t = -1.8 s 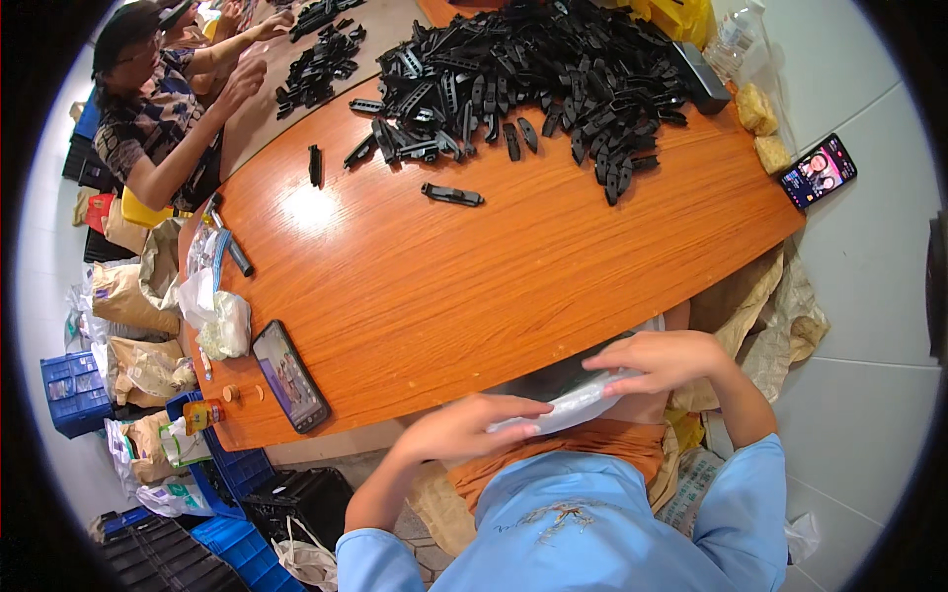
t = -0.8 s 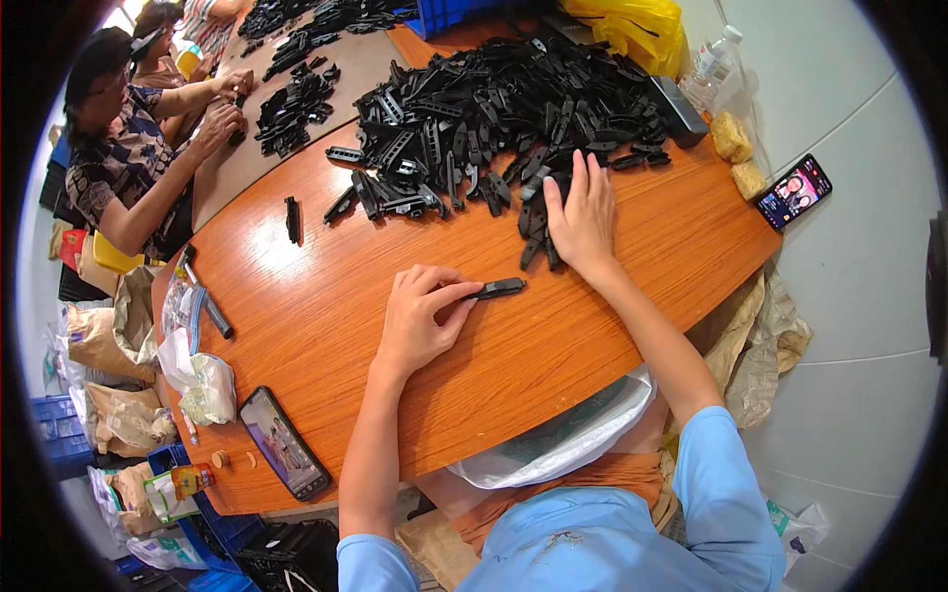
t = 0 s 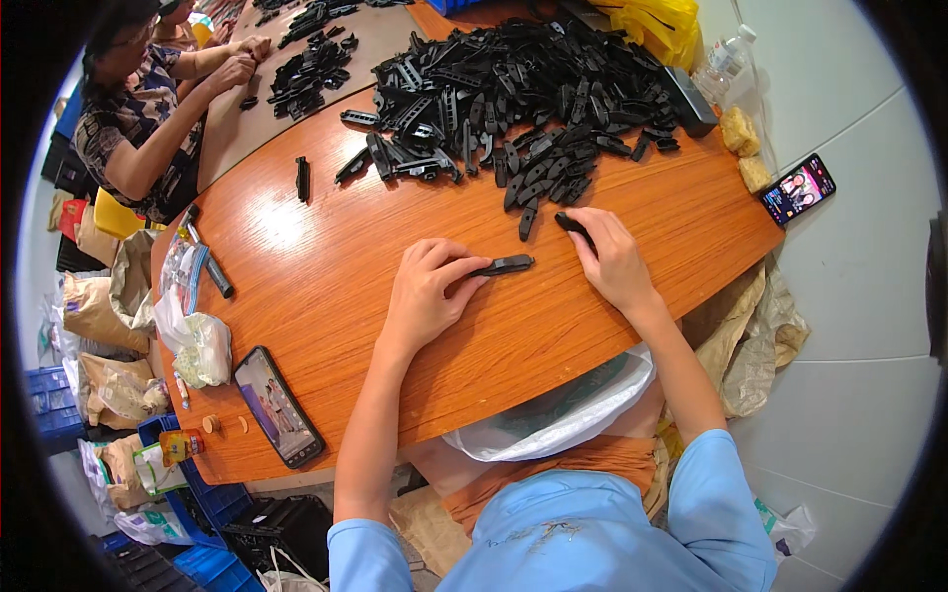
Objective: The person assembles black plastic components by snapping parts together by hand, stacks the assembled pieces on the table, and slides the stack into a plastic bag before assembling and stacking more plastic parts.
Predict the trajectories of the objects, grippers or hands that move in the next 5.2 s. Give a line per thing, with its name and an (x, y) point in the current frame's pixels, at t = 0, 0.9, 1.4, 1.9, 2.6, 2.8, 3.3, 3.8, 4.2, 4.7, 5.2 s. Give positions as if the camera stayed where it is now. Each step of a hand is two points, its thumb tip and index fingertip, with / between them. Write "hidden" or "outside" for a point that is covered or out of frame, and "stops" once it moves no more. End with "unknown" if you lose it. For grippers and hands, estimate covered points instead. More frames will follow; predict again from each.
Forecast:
pile of black plastic parts: (511, 104) (511, 104) (511, 104) (511, 104) (513, 111) (503, 120) (483, 135) (481, 142) (479, 135) (480, 130) (488, 142)
long black plastic base: (502, 266) (472, 250) (475, 256) (513, 324) hidden hidden hidden hidden hidden hidden hidden
short black plastic cover: (572, 225) (477, 246) (479, 253) (517, 321) hidden hidden hidden hidden hidden hidden hidden
left hand: (479, 281)/(483, 263) (468, 270)/(457, 228) (472, 279)/(460, 234) (425, 237)/(409, 197) (369, 180)/(342, 148) (364, 180)/(333, 150) (343, 170)/(322, 154) (352, 169)/(332, 155) (352, 171)/(330, 156) (345, 163)/(327, 151) (333, 167)/(328, 159)
right hand: (570, 241)/(570, 219) (498, 254)/(471, 233) (498, 260)/(475, 236) (537, 325)/(501, 312) (425, 33)/(441, 17) (378, 64)/(398, 51) (341, 139)/(349, 123) (446, 45)/(467, 47) (398, 63)/(420, 63) (385, 131)/(397, 115) (432, 289)/(408, 234)

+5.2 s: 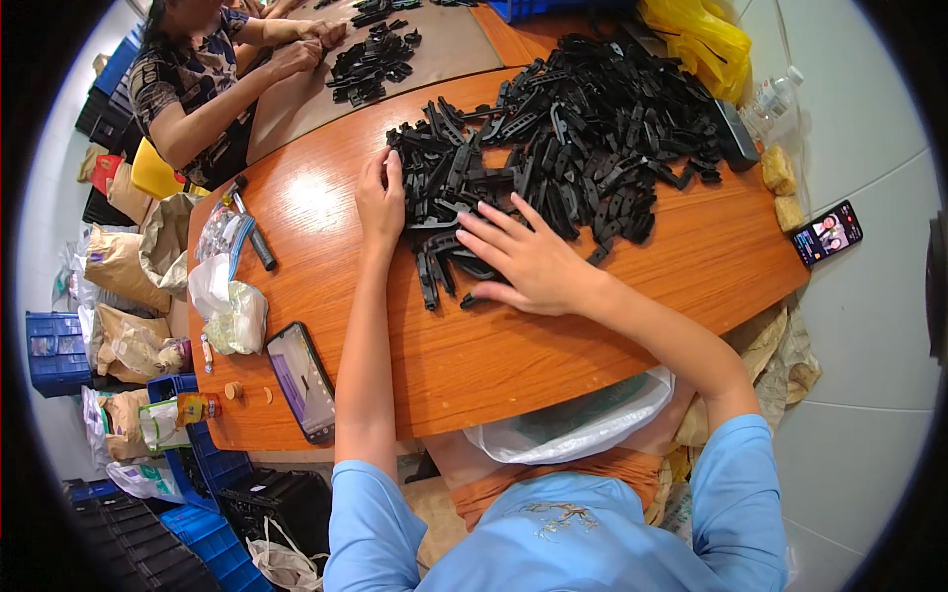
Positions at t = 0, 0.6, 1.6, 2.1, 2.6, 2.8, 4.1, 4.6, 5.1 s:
pile of black plastic parts: (548, 155) (577, 156) stops
long black plastic base: hidden (493, 281) (547, 330) (543, 337) (543, 344) (545, 342) hidden hidden hidden
short black plastic cover: hidden (593, 250) (594, 300) (551, 334) (547, 341) (549, 339) hidden hidden hidden
long black plastic base: hidden hidden (526, 264) (526, 264) (526, 264) (526, 264) (527, 262) (548, 282) (557, 295)
short black plastic cover: hidden hidden hidden hidden hidden hidden hidden (633, 228) (653, 265)
left hand: (392, 157)/(387, 149) (501, 300)/(520, 271) (524, 340)/(521, 323) (531, 353)/(536, 317) (544, 368)/(532, 323) (547, 366)/(532, 321) (527, 280)/(551, 257) (527, 276)/(522, 260) (537, 308)/(532, 292)
right hand: (478, 286)/(462, 231) (587, 265)/(604, 234) (590, 313)/(585, 287) (565, 344)/(548, 317) (566, 351)/(546, 322) (566, 349)/(546, 319) (608, 343)/(607, 315) (627, 247)/(641, 224) (642, 269)/(663, 266)

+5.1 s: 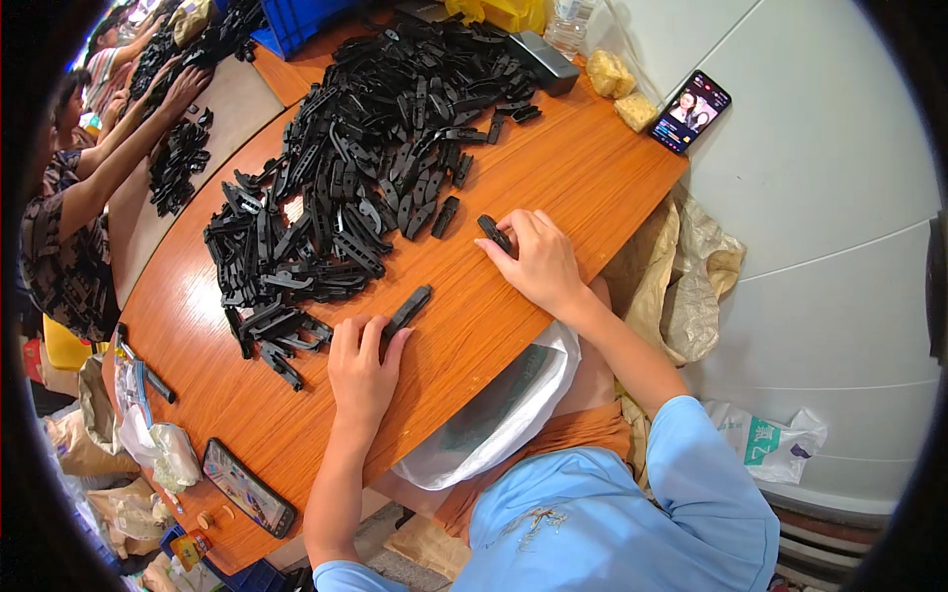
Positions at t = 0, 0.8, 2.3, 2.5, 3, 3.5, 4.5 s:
long black plastic base: (406, 312) (403, 322) (392, 327) (393, 329) (393, 323) (395, 323) (400, 318)
short black plastic cover: (495, 234) (413, 315) (398, 322) (398, 324) (398, 319) (400, 319) (403, 312)
left hand: (396, 331)/(382, 320) (396, 337)/(386, 303) (383, 346)/(379, 306) (382, 345)/(377, 304) (386, 341)/(381, 302) (391, 343)/(378, 305) (395, 335)/(386, 292)
right hand: (484, 243)/(505, 230) (436, 320)/(414, 300) (419, 330)/(395, 308) (417, 331)/(395, 312) (418, 319)/(392, 306) (419, 320)/(392, 307) (423, 318)/(398, 298)

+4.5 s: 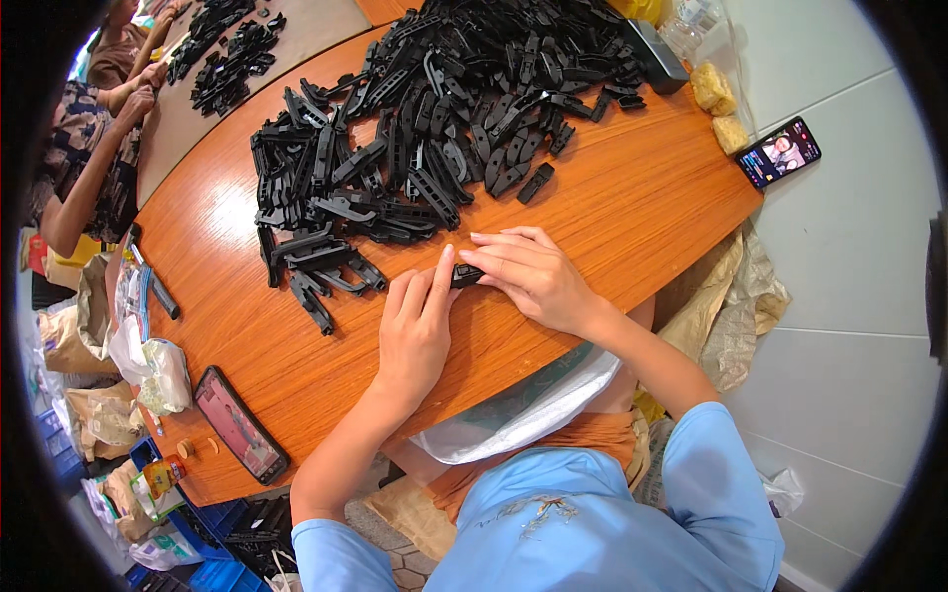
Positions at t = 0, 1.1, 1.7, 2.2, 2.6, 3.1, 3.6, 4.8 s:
long black plastic base: (464, 278) (468, 285) (523, 379) stops
short black plastic cover: (468, 272) (473, 282) (526, 376) stops
long black plastic base: hidden hidden (440, 215) (446, 270) (475, 281) (454, 290) (465, 285) (522, 343)
short black plastic cover: (535, 184) (535, 184) (535, 184) (535, 184) (529, 194) (464, 283) (469, 282) (525, 339)
left hand: (446, 294)/(454, 246) (447, 293)/(448, 253) (440, 284)/(429, 244) (438, 286)/(444, 246) (454, 295)/(455, 262) (450, 300)/(439, 283) (449, 304)/(450, 265) (466, 311)/(461, 307)
right hand: (484, 283)/(465, 256) (500, 286)/(478, 266) (452, 232)/(454, 200) (493, 271)/(477, 243) (546, 213)/(532, 177) (478, 296)/(464, 271) (483, 294)/(464, 268) (440, 245)/(435, 227)

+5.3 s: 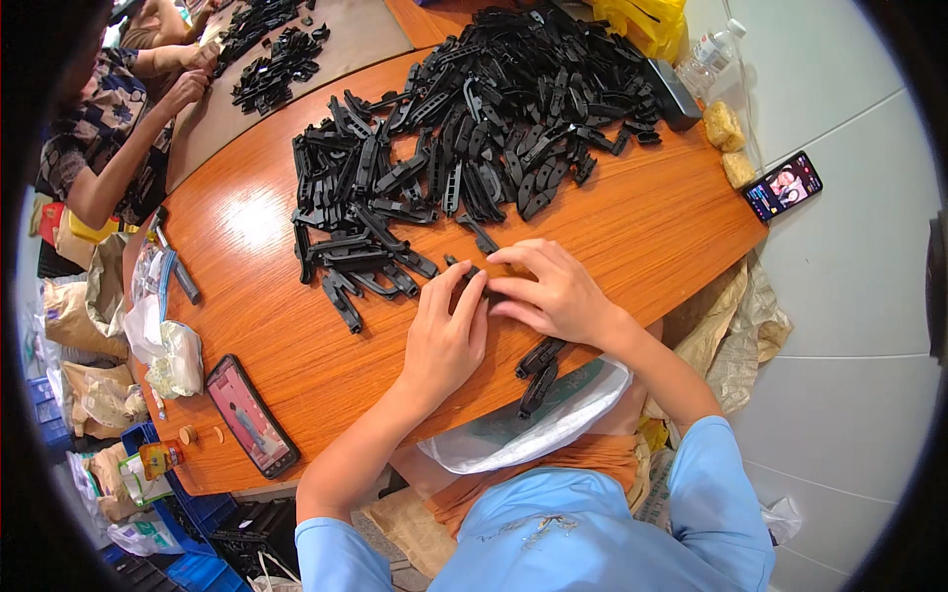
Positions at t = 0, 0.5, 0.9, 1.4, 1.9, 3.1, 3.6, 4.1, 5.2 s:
long black plastic base: (468, 277) (488, 278) (503, 281) (513, 293) (507, 293) (529, 338) stops
short black plastic cover: hidden hidden (538, 207) (547, 231) (512, 288) (531, 335) stops
long black plastic base: (480, 235) (506, 242) (493, 251) (493, 251) (493, 251) (504, 278) (495, 291) (496, 294) (505, 294)
short black plastic cover: hidden hidden hidden hidden hidden (531, 232) (509, 280) (505, 288) (508, 288)
left hand: (480, 308)/(481, 275) (476, 315)/(483, 290) (478, 316)/(493, 288) (481, 314)/(493, 285) (478, 316)/(494, 274) (483, 310)/(483, 282) (476, 310)/(483, 291) (466, 322)/(499, 281) (485, 328)/(498, 286)
right hand: (505, 297)/(498, 278) (526, 253)/(517, 238) (538, 219)/(534, 201) (552, 240)/(548, 221) (525, 299)/(510, 275) (535, 243)/(525, 219) (517, 298)/(502, 270) (521, 302)/(506, 276) (526, 306)/(507, 283)

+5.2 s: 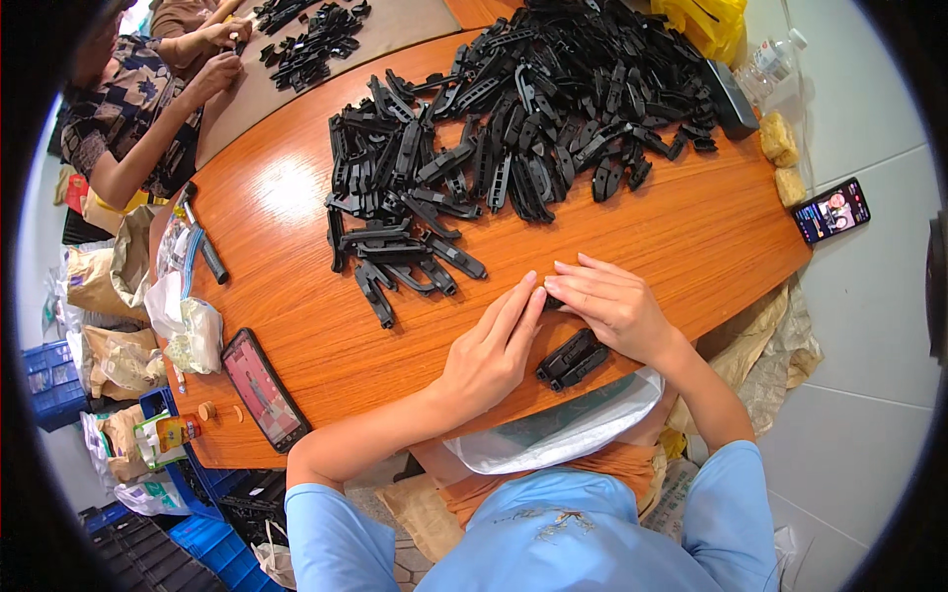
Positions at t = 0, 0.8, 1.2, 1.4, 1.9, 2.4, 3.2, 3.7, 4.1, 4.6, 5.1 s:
long black plastic base: (548, 302) (566, 339) stops
short black plastic cover: (552, 297) (570, 336) stops
long black plastic base: (458, 259) (458, 259) (500, 305) (509, 299) (510, 281) (519, 291) (532, 294) (556, 328) stops
short black plastic cover: (603, 182) (604, 185) (610, 217) (603, 221) (569, 257) (532, 287) (537, 291) (561, 325) stops
long black plastic base: hidden hidden (466, 247) (466, 247) (466, 247) (466, 247) (466, 247) (466, 247) (506, 265) (533, 270) (522, 279)
short black plastic cover: hidden hidden (597, 180) (597, 180) (597, 180) (597, 180) (597, 180) (597, 180) (597, 180) (595, 188) (535, 272)
left hand: (522, 330)/(539, 289) (505, 318)/(512, 273) (498, 317)/(515, 288) (497, 310)/(509, 286) (509, 320)/(517, 300) (492, 304)/(498, 281) (482, 326)/(514, 281) (493, 314)/(486, 286) (487, 319)/(495, 274) (495, 301)/(503, 271) (491, 314)/(510, 274)
right hand: (566, 310)/(549, 286) (617, 205)/(613, 174) (613, 226)/(613, 199) (607, 236)/(604, 210) (573, 266)/(563, 243) (544, 296)/(529, 273) (535, 305)/(523, 281) (538, 288)/(525, 272) (541, 267)/(532, 246) (591, 201)/(604, 185) (547, 285)/(531, 261)

